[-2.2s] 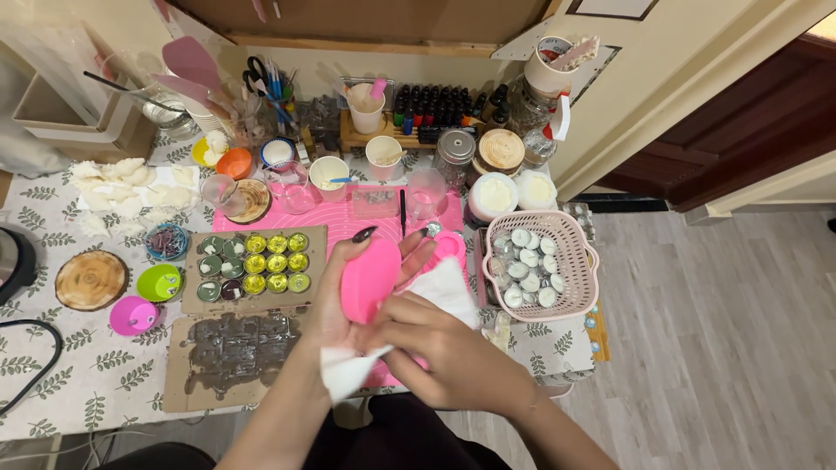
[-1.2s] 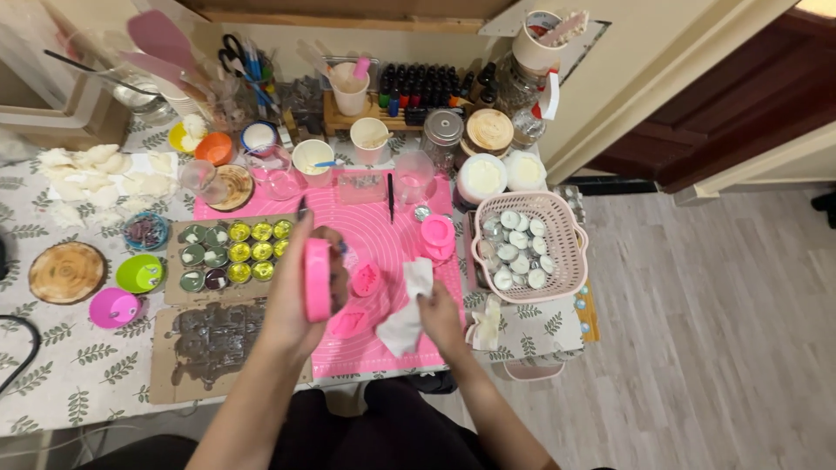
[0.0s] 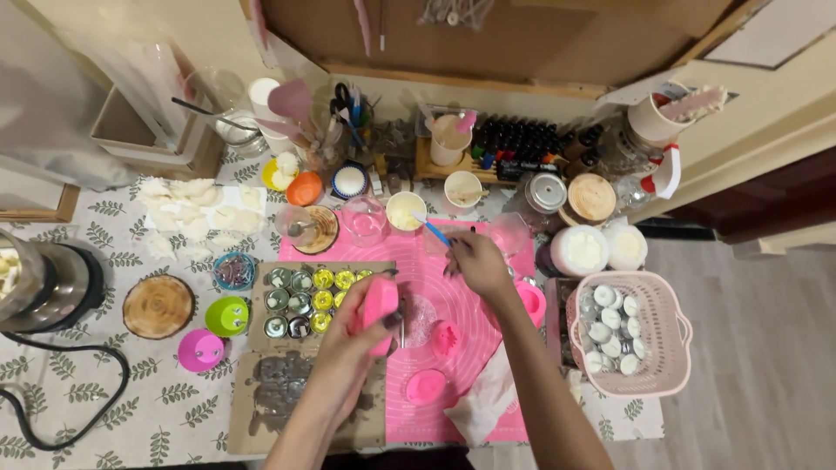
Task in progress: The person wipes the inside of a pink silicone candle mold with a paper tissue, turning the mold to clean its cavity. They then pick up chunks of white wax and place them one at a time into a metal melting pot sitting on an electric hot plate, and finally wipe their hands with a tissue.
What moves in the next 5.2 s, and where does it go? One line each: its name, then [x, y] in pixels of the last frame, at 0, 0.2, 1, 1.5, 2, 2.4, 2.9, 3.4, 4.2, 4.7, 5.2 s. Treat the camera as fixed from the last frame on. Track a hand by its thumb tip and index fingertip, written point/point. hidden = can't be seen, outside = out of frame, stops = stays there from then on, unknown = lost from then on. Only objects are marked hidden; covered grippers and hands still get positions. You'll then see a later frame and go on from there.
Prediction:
pink oval silicone mold: [379, 311] [358, 302] outside outside outside outside outside outside [139, 355] [358, 351] [458, 290]
white paper tissue: [483, 401] [483, 401] [483, 401] [483, 401] [483, 401] [483, 401] [483, 401] [483, 401] [483, 401] [483, 401] [525, 386]
small blue-handled spatula: [435, 231] [436, 262] [39, 318] outside outside outside outside outside [451, 214] [439, 205] [439, 205]
left hand: [385, 322]/[383, 283] [384, 331]/[372, 277] outside outside outside outside outside outside [106, 311]/[160, 308] [378, 358]/[371, 321] [475, 310]/[449, 269]
right hand: [455, 247]/[443, 240] [457, 277]/[448, 261] outside outside outside outside outside outside [461, 216]/[464, 210] [482, 319]/[500, 301] [514, 399]/[516, 392]

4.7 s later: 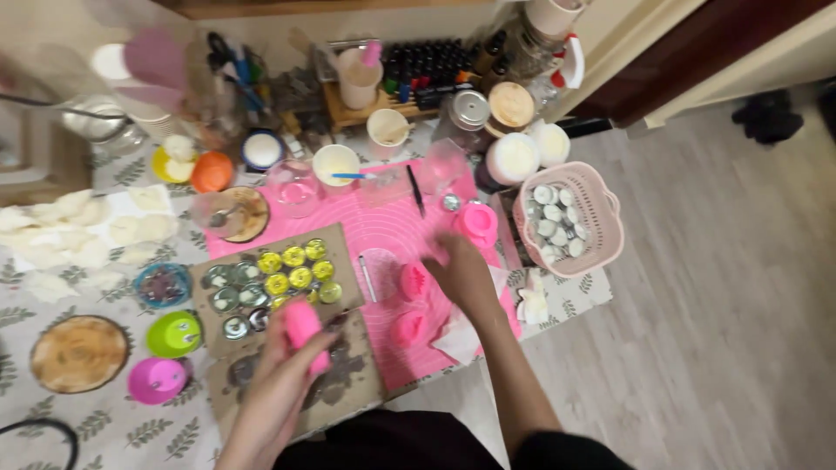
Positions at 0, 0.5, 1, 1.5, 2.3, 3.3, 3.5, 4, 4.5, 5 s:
pink oval silicone mold: [304, 333] [394, 239] [375, 224] stops
white paper tissue: [466, 329] [480, 307] [460, 281] stops
left hand: [325, 333]/[308, 298] [416, 253]/[380, 221] [224, 331]/[218, 307] outside outside outside outside outside outside outside
right hand: [424, 260]/[436, 237] [473, 322]/[474, 315] [359, 256]/[380, 229] outside outside outside outside outside outside outside

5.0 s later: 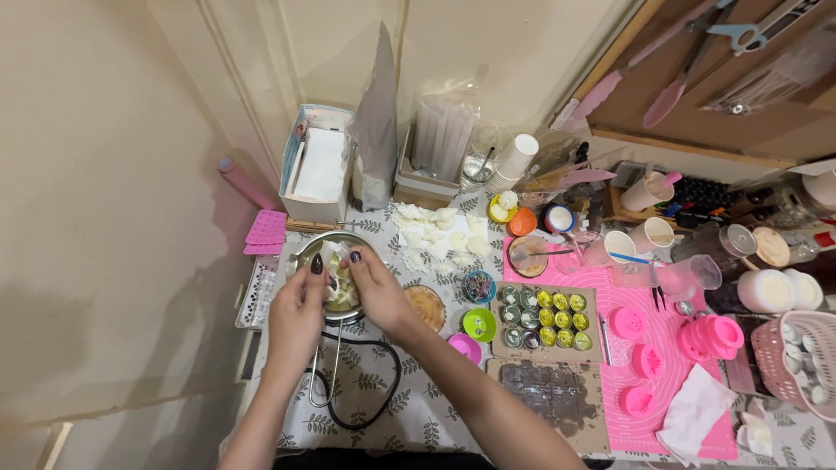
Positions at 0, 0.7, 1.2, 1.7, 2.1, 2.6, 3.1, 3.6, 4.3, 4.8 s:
translucent white wax stick: [332, 253] [333, 259] [333, 260] [332, 254] [333, 257] [327, 259] [331, 255] [335, 264] [329, 270] [336, 274]
left hand: [322, 269]/[329, 282] [322, 294]/[317, 290] [317, 283]/[329, 294] [323, 284]/[324, 295] [317, 279]/[327, 293] [329, 292]/[323, 295] [318, 285]/[335, 296] [321, 291]/[315, 313] [314, 284]/[329, 298] [321, 284]/[336, 302]
right hand: [355, 257]/[342, 268] [352, 270]/[351, 265] [356, 262]/[344, 281] [348, 263]/[347, 266] [358, 258]/[346, 273] [350, 264]/[346, 272] [358, 256]/[342, 276] [360, 263]/[353, 276] [352, 275]/[354, 270] [357, 283]/[359, 284]

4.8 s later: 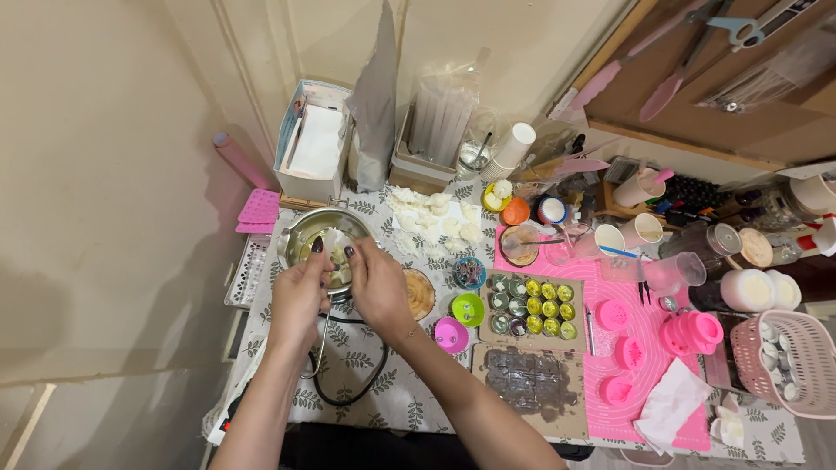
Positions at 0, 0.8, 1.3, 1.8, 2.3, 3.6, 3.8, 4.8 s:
translucent white wax stick: [333, 242] [324, 232] [301, 242] [301, 239] [301, 220] [317, 219] [312, 218] [312, 214]
left hand: [318, 252]/[332, 270] [304, 248]/[315, 260] [300, 247]/[296, 233] [304, 256]/[298, 248] [292, 231]/[281, 221] [296, 239]/[288, 219] [291, 220]/[289, 209] [308, 223]/[294, 219]
right hand: [354, 250]/[356, 251] [336, 244]/[336, 227] [320, 248]/[305, 219] [319, 249]/[317, 237] [333, 225]/[330, 203] [331, 233]/[335, 197] [323, 226]/[318, 204] [330, 220]/[324, 201]

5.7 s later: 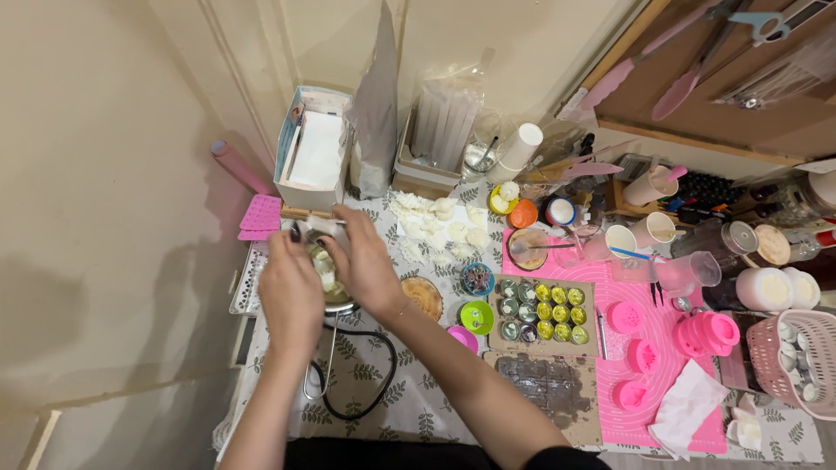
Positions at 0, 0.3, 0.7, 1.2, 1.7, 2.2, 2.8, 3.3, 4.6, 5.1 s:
translucent white wax stick: [312, 226] [316, 221] [330, 227] [325, 249] [336, 252] [317, 266] stops
left hand: [295, 245]/[296, 239] [285, 237]/[288, 237] [298, 244]/[297, 230] [307, 257]/[298, 246] [316, 260]/[313, 260] [299, 244]/[296, 235] [310, 264]/[307, 263] [387, 273]/[383, 274] [489, 363]/[481, 355] [383, 378]/[351, 381]
right hand: [326, 238]/[335, 210] [338, 240]/[345, 223] [356, 243]/[353, 228] [354, 260]/[354, 252] [361, 240]/[359, 238] [339, 249]/[337, 243] [360, 252]/[357, 239] [590, 340]/[599, 333] [574, 263]/[575, 250] [580, 238]/[571, 233]

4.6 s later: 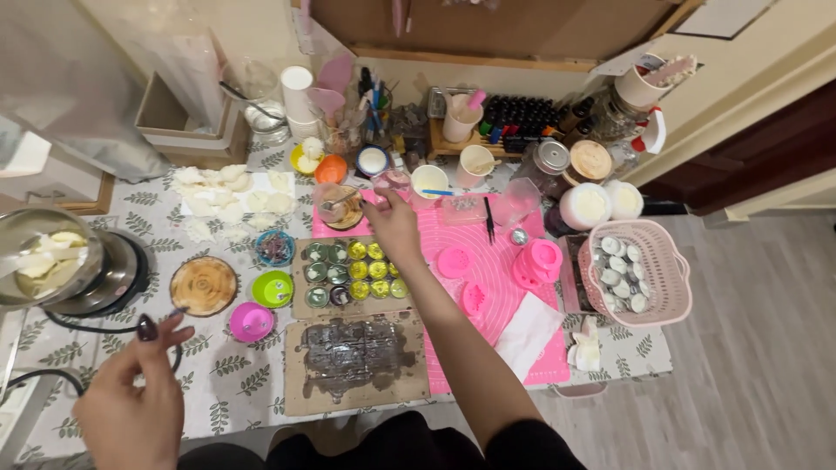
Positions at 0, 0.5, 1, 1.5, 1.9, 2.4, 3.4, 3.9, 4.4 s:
long metal spoon: [355, 193] [323, 174] [28, 232] [4, 237] [7, 258] [8, 259] outside [26, 257] [340, 183]
left hand: [155, 331]/[172, 324] [27, 375]/outside [41, 361]/[21, 362] [25, 359]/[12, 345] [20, 361]/[7, 340] [22, 359]/[4, 336] outside [18, 362]/outside [23, 347]/outside
right hand: [365, 205]/[372, 191] [343, 174]/[340, 171] [48, 230]/[38, 226] [24, 226]/[21, 225] [32, 240]/[28, 242] [30, 246]/[19, 245] [29, 256]/[16, 255] [50, 253]/[47, 249] [367, 187]/[367, 190]

